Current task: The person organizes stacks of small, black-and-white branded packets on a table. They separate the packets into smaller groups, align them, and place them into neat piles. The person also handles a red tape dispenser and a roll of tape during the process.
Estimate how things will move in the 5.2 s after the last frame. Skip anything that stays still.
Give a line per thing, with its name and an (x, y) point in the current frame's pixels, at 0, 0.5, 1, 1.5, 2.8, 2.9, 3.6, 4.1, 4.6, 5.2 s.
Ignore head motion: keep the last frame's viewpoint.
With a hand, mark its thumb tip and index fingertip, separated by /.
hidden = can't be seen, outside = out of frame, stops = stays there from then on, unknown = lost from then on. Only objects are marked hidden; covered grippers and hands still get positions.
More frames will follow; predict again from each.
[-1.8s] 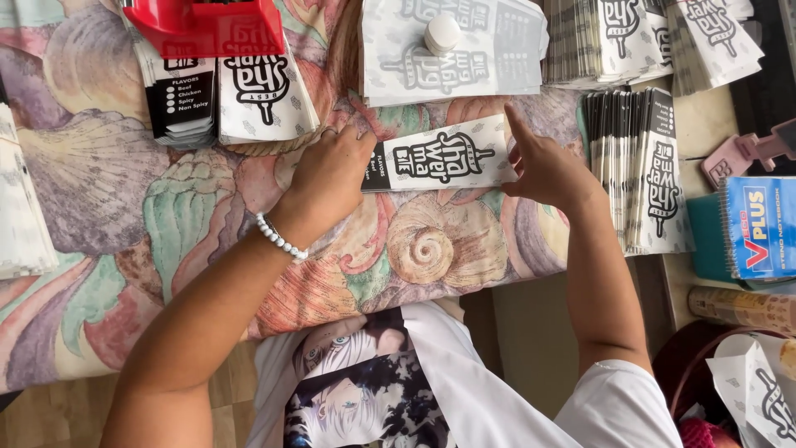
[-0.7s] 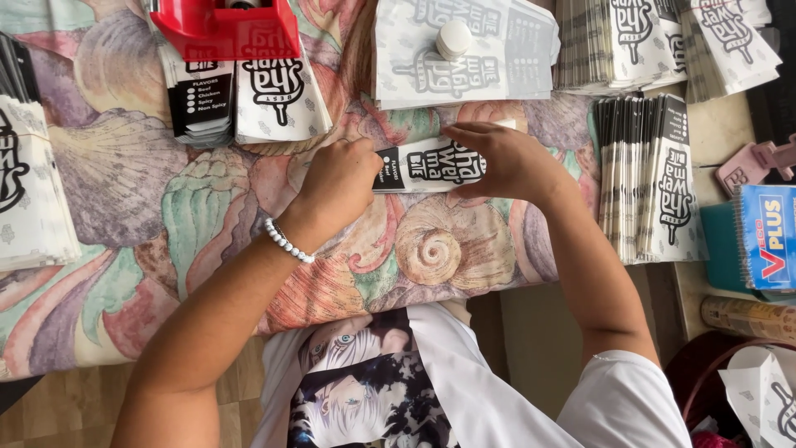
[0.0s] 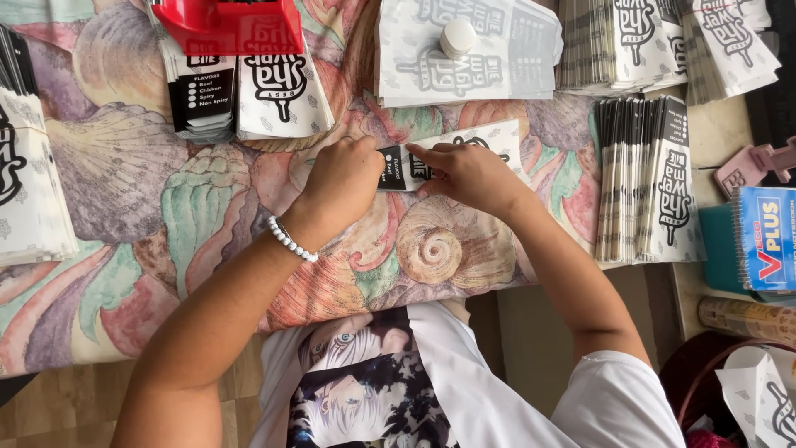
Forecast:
left hand: (361, 177)/(367, 176) (411, 169)/(421, 135) (421, 181)/(419, 136) (417, 186)/(420, 142) (419, 192)/(408, 164) (415, 193)/(407, 167) (392, 193)/(397, 168) (392, 186)/(400, 158) (383, 199)/(402, 147) (387, 183)/(406, 137)
right hand: (417, 196)/(411, 147) (417, 197)/(411, 162) (428, 195)/(424, 148) (494, 190)/(492, 134) (482, 197)/(477, 142) (483, 197)/(477, 141) (485, 198)/(459, 112) (487, 193)/(460, 112) (492, 199)/(458, 118) (491, 194)/(461, 109)

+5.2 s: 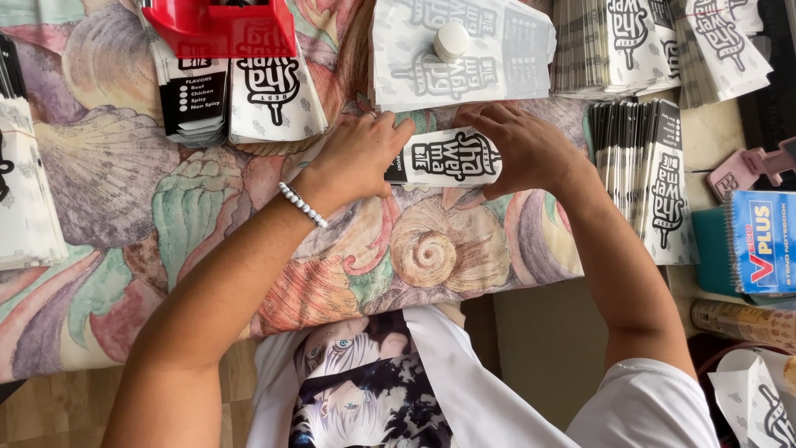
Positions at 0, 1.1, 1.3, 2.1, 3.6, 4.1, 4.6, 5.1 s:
left hand: (382, 187)/(401, 141) (377, 185)/(381, 161) (376, 183)/(381, 162) (377, 168)/(385, 148) (372, 176)/(380, 135) (369, 171)/(373, 149) (368, 170)/(372, 152) (405, 172)/(404, 151)
right hand: (485, 198)/(456, 113) (486, 191)/(454, 110) (485, 193)/(455, 111) (487, 187)/(468, 113) (506, 187)/(538, 106) (510, 186)/(533, 116) (453, 165)/(450, 118) (437, 170)/(434, 123)

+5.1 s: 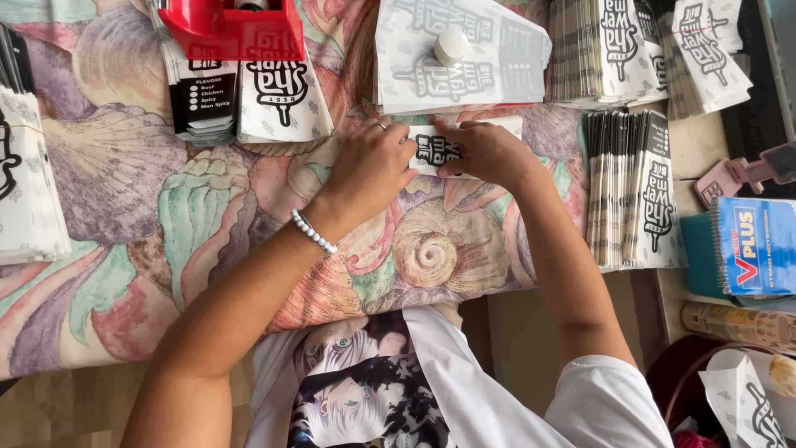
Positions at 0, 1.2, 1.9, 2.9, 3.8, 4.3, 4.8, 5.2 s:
black-and-white paper packet: hidden hidden hidden hidden (655, 169) (660, 155) (531, 177) (414, 256)
left hand: (408, 173)/(407, 153) (406, 167)/(415, 141) (405, 167)/(419, 146) (416, 166)/(410, 121) (410, 169)/(408, 133) (410, 170)/(408, 135) (435, 212)/(422, 135) (385, 239)/(365, 181)
right hand: (438, 173)/(436, 127) (481, 186)/(475, 126) (472, 184)/(466, 135) (540, 162)/(563, 119) (654, 200)/(651, 176) (678, 190)/(665, 190) (558, 221)/(577, 218) (442, 252)/(456, 251)

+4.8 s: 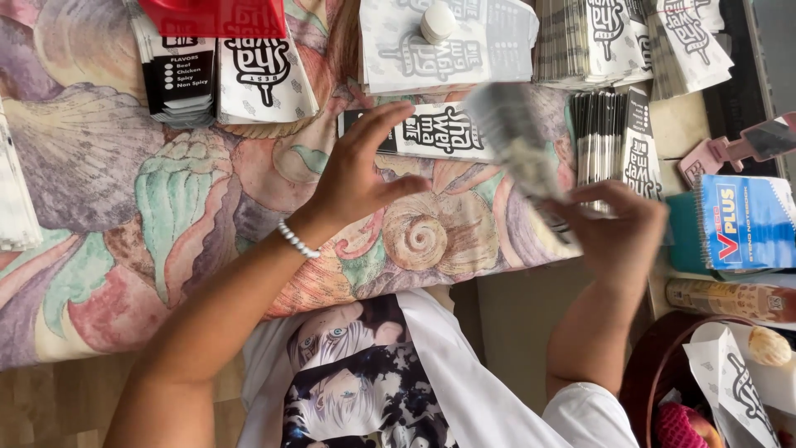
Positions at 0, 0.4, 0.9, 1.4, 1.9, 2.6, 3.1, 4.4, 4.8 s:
black-and-white paper packet: (522, 156) (406, 237) (424, 222) (435, 233) (556, 215) (538, 193) (422, 227) (408, 223) (408, 223)
black-and-white paper packet: hidden hidden hidden hidden (406, 229) (398, 225) (408, 256) stops
black-and-white paper packet: hidden hidden hidden hidden hidden hidden hidden (638, 153) (538, 183)
left hand: (427, 190)/(413, 113) (377, 220)/(355, 160) (347, 207)/(349, 197) (335, 209)/(332, 198) (329, 222)/(335, 208) (324, 201)/(335, 208) (317, 190)/(342, 190) (390, 244)/(407, 214) (360, 205)/(358, 147)
right hand: (549, 199)/(568, 196) (435, 232)/(449, 231) (475, 217)/(504, 170) (513, 214)/(521, 201) (649, 222)/(680, 217) (613, 197)/(610, 188) (488, 262)/(466, 220) (625, 190)/(617, 213) (578, 211)/(598, 201)

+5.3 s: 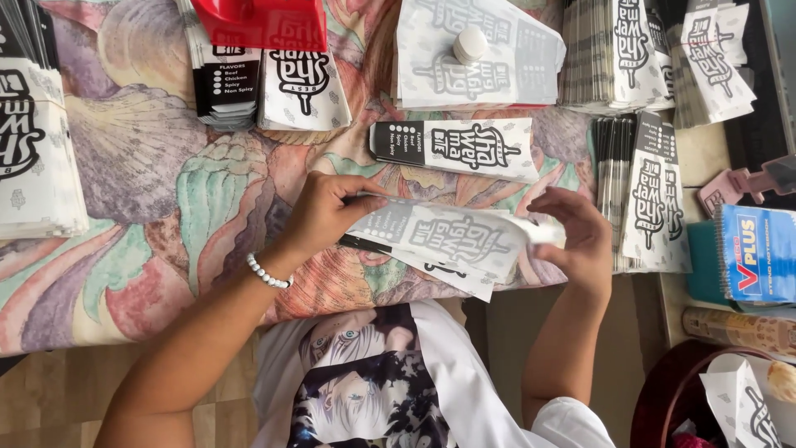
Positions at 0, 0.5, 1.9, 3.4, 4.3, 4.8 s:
black-and-white paper packet: (445, 234) (455, 231) (553, 228) (441, 220) hidden hidden
black-and-white paper packet: hidden hidden (428, 232) (441, 252) hidden hidden
black-and-white paper packet: hidden hidden hidden (558, 224) (453, 224) (469, 226)
left hand: (385, 204)/(391, 200) (384, 200)/(378, 187) (359, 203)/(380, 211) (396, 219)/(397, 174) (383, 195)/(390, 172) (385, 202)/(378, 186)
right hand: (531, 259)/(542, 199) (526, 212)/(540, 210) (634, 245)/(644, 233) (591, 253)/(589, 233) (535, 217)/(553, 205) (571, 216)/(584, 211)

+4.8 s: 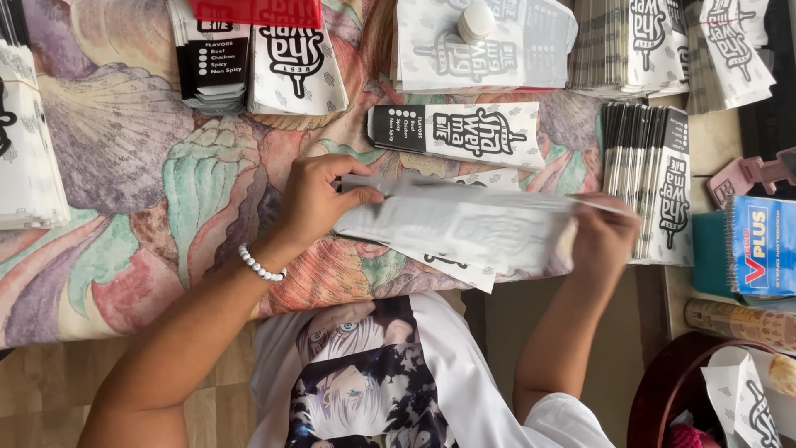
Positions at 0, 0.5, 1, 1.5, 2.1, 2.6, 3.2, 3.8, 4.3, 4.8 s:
black-and-white paper packet: (470, 221) (500, 242) (564, 201) (445, 238) (432, 230) (432, 230) (432, 230) hidden hidden hidden
black-and-white paper packet: hidden (388, 210) (432, 227) (439, 204) hidden hidden hidden hidden hidden hidden
black-and-white paper packet: hidden hidden hidden hidden (669, 176) (665, 169) (456, 207) (460, 224) (565, 203) (508, 227)
left hand: (381, 194)/(374, 176) (384, 238)/(392, 172) (375, 204)/(389, 204) (396, 221)/(422, 206) (404, 237)/(428, 205) (408, 247)/(428, 214) (402, 212)/(412, 173) (395, 207)/(380, 198) (382, 259)/(392, 219) (386, 210)/(396, 204)
right hand: (575, 207)/(589, 202) (598, 218)/(601, 214) (647, 212)/(659, 209) (530, 278)/(523, 232) (640, 207)/(671, 198) (668, 215)/(653, 228) (513, 231)/(531, 223) (533, 202)/(552, 196) (646, 222)/(653, 222) (630, 215)/(638, 195)

